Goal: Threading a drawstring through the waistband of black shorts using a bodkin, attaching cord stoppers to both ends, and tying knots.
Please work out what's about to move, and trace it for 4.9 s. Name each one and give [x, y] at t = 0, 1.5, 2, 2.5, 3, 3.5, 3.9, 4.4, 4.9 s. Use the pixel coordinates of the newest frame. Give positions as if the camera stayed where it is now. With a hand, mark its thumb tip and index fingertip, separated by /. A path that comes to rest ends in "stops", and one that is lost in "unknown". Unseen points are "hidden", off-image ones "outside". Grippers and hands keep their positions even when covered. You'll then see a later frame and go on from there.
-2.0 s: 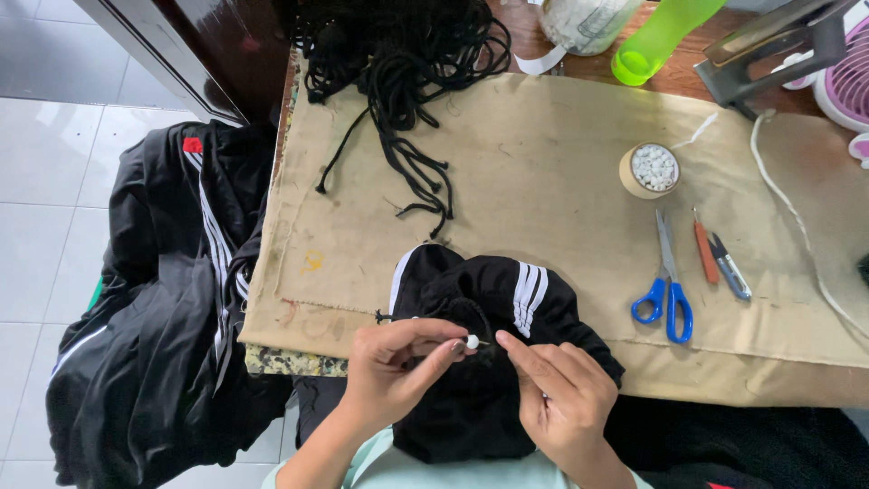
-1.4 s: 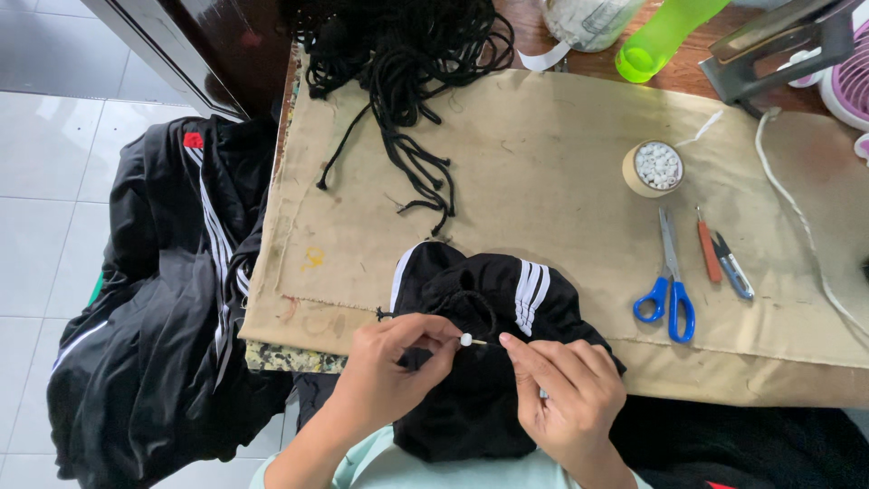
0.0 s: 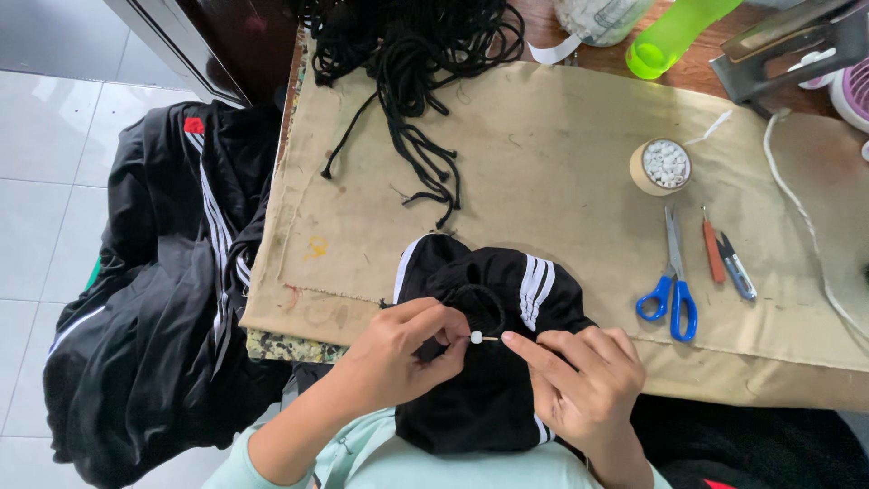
white cord stopper: [477, 337] [471, 322] [468, 313] [472, 319] [472, 326] [475, 331] [477, 333] [481, 334] [484, 328]
left hand: [463, 348]/[461, 346] [472, 327]/[480, 334] [470, 324]/[477, 322] [476, 331]/[483, 325] [475, 338]/[486, 325] [480, 341]/[492, 332] [489, 343]/[495, 346] [487, 342]/[500, 337] [492, 337]/[504, 336]
right hand: [549, 343]/[508, 345] [501, 342]/[486, 332] [505, 344]/[500, 333] [512, 345]/[507, 342] [505, 347]/[504, 344] [497, 355]/[496, 352] [500, 357]/[499, 355] stops

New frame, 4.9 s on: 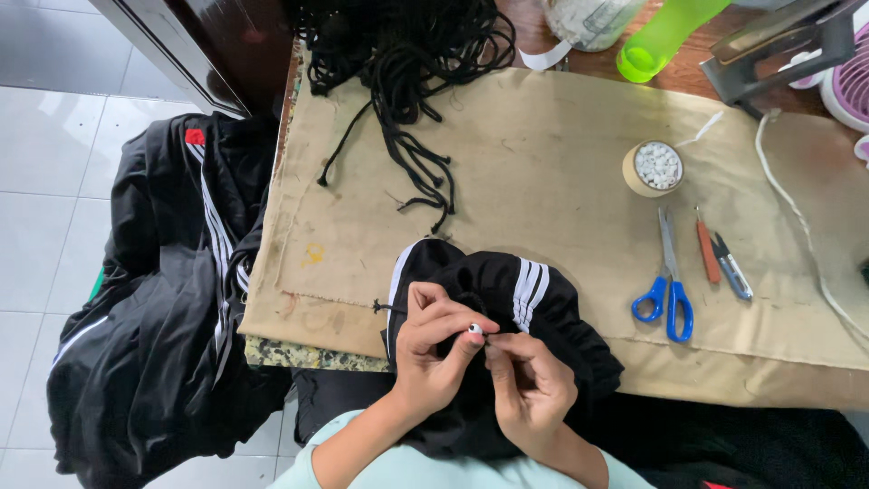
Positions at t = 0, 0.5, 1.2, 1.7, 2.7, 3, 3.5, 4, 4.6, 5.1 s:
thin metal bodkin: [492, 348] [492, 346] [490, 340] [527, 343] [532, 325] [533, 324] [523, 343] [530, 349] [539, 340] [530, 333]
white cord stopper: [475, 329] [472, 329] [457, 314] [476, 325] [486, 330] [489, 332] stops
black drawstring: [475, 299] [475, 299] [472, 299] [466, 296] [472, 300] [485, 310] [492, 317] stops
left hand: [482, 337]/[495, 337] [479, 340]/[489, 343] [460, 318]/[470, 334] [476, 320]/[477, 331] [475, 320]/[465, 340] [496, 343]/[494, 334] [492, 346]/[484, 346] [487, 337]/[485, 343] [482, 335]/[477, 342] [497, 343]/[484, 349]
right hand: [497, 356]/[493, 349] [495, 355]/[492, 348] [488, 347]/[485, 346] [502, 341]/[497, 331] [496, 330]/[502, 335] [507, 333]/[507, 335] [503, 344]/[508, 346] [502, 350]/[504, 344] [503, 341]/[505, 339] [509, 342]/[507, 344]

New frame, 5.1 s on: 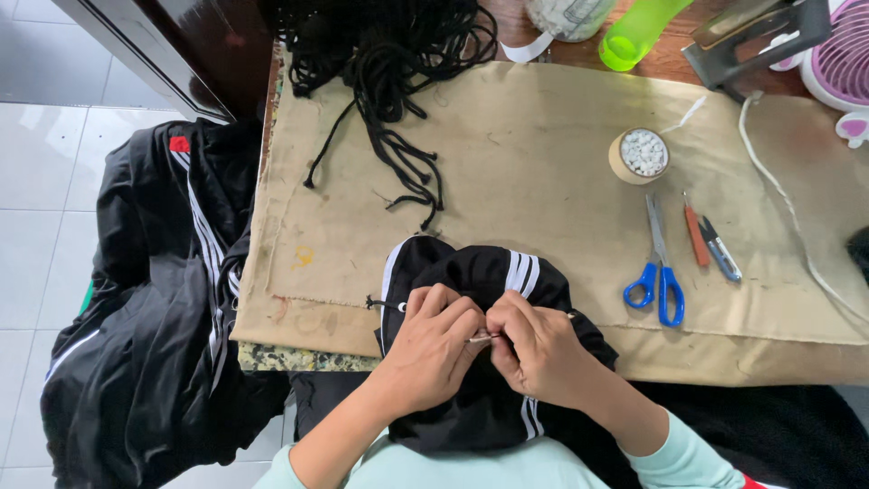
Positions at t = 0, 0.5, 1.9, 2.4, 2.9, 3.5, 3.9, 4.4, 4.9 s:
thin metal bodkin: [521, 327] [510, 339] [514, 337] [504, 345] [511, 355] [520, 340] [512, 350] [518, 348] [523, 319]
left hand: [489, 339]/[476, 346] [479, 344]/[480, 365] [481, 333]/[472, 352] [476, 333]/[475, 339] [483, 329]/[467, 357] [479, 339]/[491, 334] stops
right hand: [501, 337]/[499, 339] [495, 345]/[497, 348] [494, 338]/[498, 340] [494, 342]/[500, 343] [492, 354]/[497, 355] [505, 343]/[508, 347] [507, 349]/[505, 350] [508, 346]/[510, 351] [504, 333]/[502, 330]

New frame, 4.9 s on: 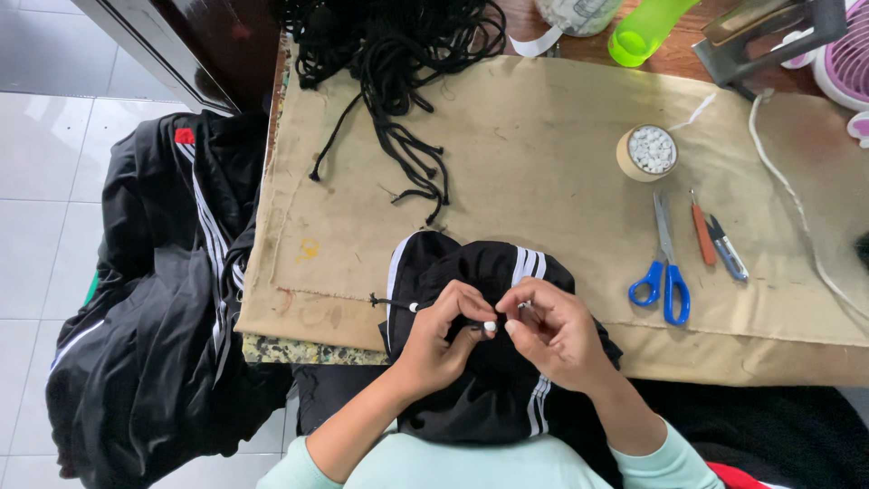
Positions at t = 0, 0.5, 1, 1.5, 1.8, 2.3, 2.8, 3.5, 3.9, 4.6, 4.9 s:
thin metal bodkin: [530, 312] [528, 338] [527, 325] [526, 324] [519, 327] [559, 298] [540, 277] [600, 228] [593, 226] stops
white cord stopper: [490, 326] [488, 326] [491, 324] [494, 321] [488, 316] hidden hidden hidden hidden hidden [446, 275]
black drawstring: [478, 323] [477, 325] [506, 322] [510, 321] [490, 314] [496, 288] [485, 304] [475, 294] [478, 301] [486, 297] [504, 275]
left hand: [491, 332]/[491, 327] [494, 333]/[491, 327] [490, 328]/[491, 320] [490, 322]/[496, 317] [492, 324]/[496, 317] [457, 291]/[469, 295] [468, 304]/[488, 303] [441, 303]/[454, 308] [445, 311]/[455, 313] [413, 304]/[428, 321] [451, 284]/[455, 273]
right hand: [509, 326]/[508, 324] [502, 324]/[495, 333] [503, 328]/[506, 335] [507, 324]/[506, 328] [505, 324]/[503, 331] [537, 294]/[534, 296] [488, 317]/[497, 265] [565, 241]/[569, 232] [535, 254]/[533, 234] [568, 286]/[555, 300] [571, 288]/[578, 290]

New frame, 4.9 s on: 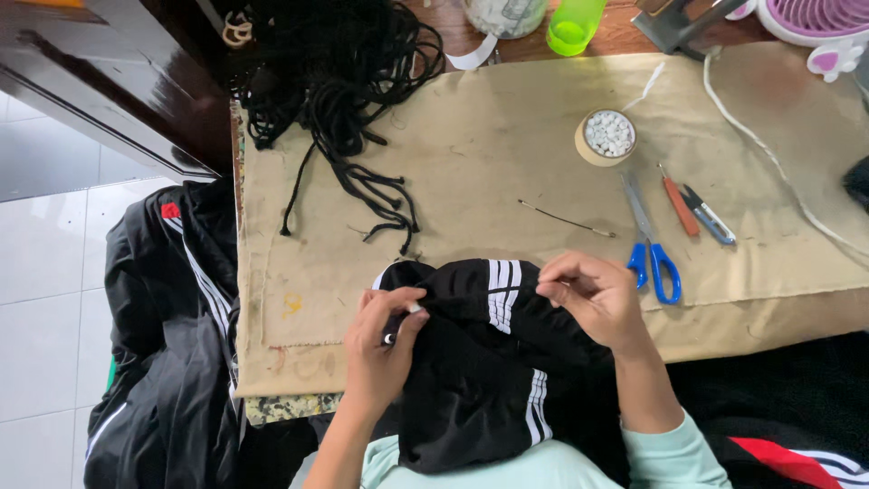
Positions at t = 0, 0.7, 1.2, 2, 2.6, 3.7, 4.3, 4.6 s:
white cord stopper: [414, 308] [455, 327] stops
black drawstring: [472, 296] [489, 340] [476, 340] [462, 356] [455, 383] [470, 361] [463, 362] [468, 378]
left hand: [422, 316]/[424, 304] [505, 388]/[516, 385] [478, 353]/[483, 366] [482, 376]/[467, 382] [465, 411]/[442, 417] [455, 375]/[471, 380] [452, 373]/[463, 379] [464, 374]/[463, 380]
right hand: [541, 295]/[549, 296] [536, 366]/[543, 350] [492, 375]/[501, 361] [491, 381]/[490, 384] [467, 424]/[473, 419] [491, 361]/[491, 362] [478, 374]/[472, 373] [475, 403]/[479, 389]

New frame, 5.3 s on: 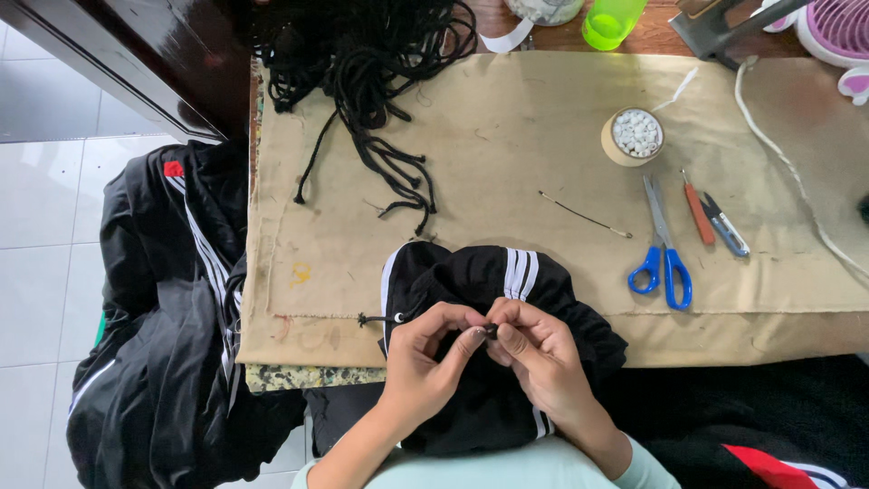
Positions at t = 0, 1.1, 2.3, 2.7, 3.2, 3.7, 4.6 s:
black shorts with white stripes: [489, 356] [489, 356] [489, 356] [495, 351] [540, 345] [537, 364] [519, 327]
black drawstring: [489, 330] [478, 328] [502, 324] [507, 343] [468, 384] [468, 384] hidden
left hand: [481, 335]/[484, 333] [474, 333]/[477, 336] [486, 346]/[501, 321] [462, 353]/[473, 348] [462, 405]/[442, 396] [411, 422]/[383, 389] [498, 420]/[493, 417]
right hand: [503, 334]/[494, 346] [487, 337]/[487, 333] [499, 372]/[499, 353] [542, 344]/[545, 339] [616, 370]/[626, 333] [589, 328]/[590, 291] [533, 345]/[535, 358]

